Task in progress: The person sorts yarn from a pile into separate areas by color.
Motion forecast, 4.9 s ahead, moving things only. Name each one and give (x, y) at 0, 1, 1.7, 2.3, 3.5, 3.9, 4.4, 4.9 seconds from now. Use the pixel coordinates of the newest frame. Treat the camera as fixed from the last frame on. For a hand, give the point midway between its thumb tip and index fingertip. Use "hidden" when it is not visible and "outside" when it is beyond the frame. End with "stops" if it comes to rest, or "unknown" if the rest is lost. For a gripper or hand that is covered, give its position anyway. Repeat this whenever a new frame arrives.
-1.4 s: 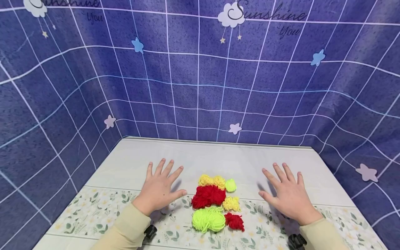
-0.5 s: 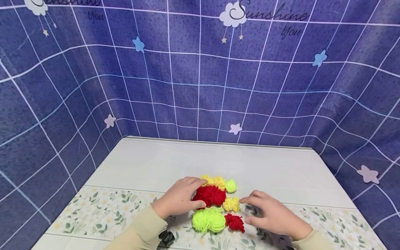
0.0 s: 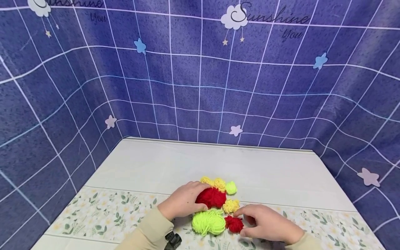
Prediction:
large red yarn bundle: (211, 198) (211, 198) (211, 198) (211, 198) (242, 187) (266, 192) (276, 197) (278, 198)
small red yarn bundle: (234, 224) (235, 224) (256, 210) (295, 197) stops
left hand: (206, 197) (203, 198) (202, 199) (202, 199) (229, 185) (252, 189) (265, 194) (268, 197)
right hand: (231, 224) (232, 225) (253, 212) (292, 200) stops

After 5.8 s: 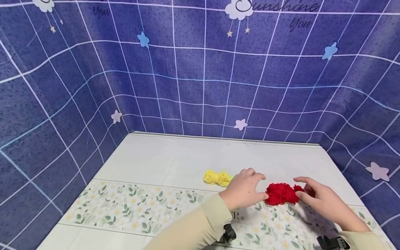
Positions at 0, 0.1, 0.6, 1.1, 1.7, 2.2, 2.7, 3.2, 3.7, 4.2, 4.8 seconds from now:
large yellow yarn bundle: (217, 178) (217, 178) (217, 178) (217, 178) (217, 177) (216, 176) (216, 176) (215, 177) (215, 177) (214, 170) (214, 158)
small yellow yarn bundle: (236, 200) (236, 200) (236, 200) (236, 200) (233, 198) (233, 198) (239, 169) (234, 150) (231, 154) (231, 157) (232, 158)
left hand: (263, 187) (258, 187) (232, 185) (214, 175) (210, 175) (209, 179) (208, 179) (208, 178) (208, 178) (207, 170) (207, 158)
right hand: (289, 186) (285, 185) (262, 188) (242, 192) (229, 197) (231, 203) (236, 173) (231, 152) (230, 155) stops

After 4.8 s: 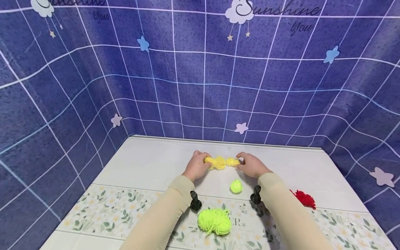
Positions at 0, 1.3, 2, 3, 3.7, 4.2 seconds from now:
large neon green yarn skein: (214, 222) (215, 220) (198, 197) (166, 181) stops
small neon green yarn ball: (236, 187) (236, 185) (236, 185) (235, 185) (200, 183) (183, 184)
left hand: (207, 162) (214, 208) (192, 196) (160, 180) stops
right hand: (232, 162) (231, 184) (231, 186) (230, 186) (195, 183) (178, 184)

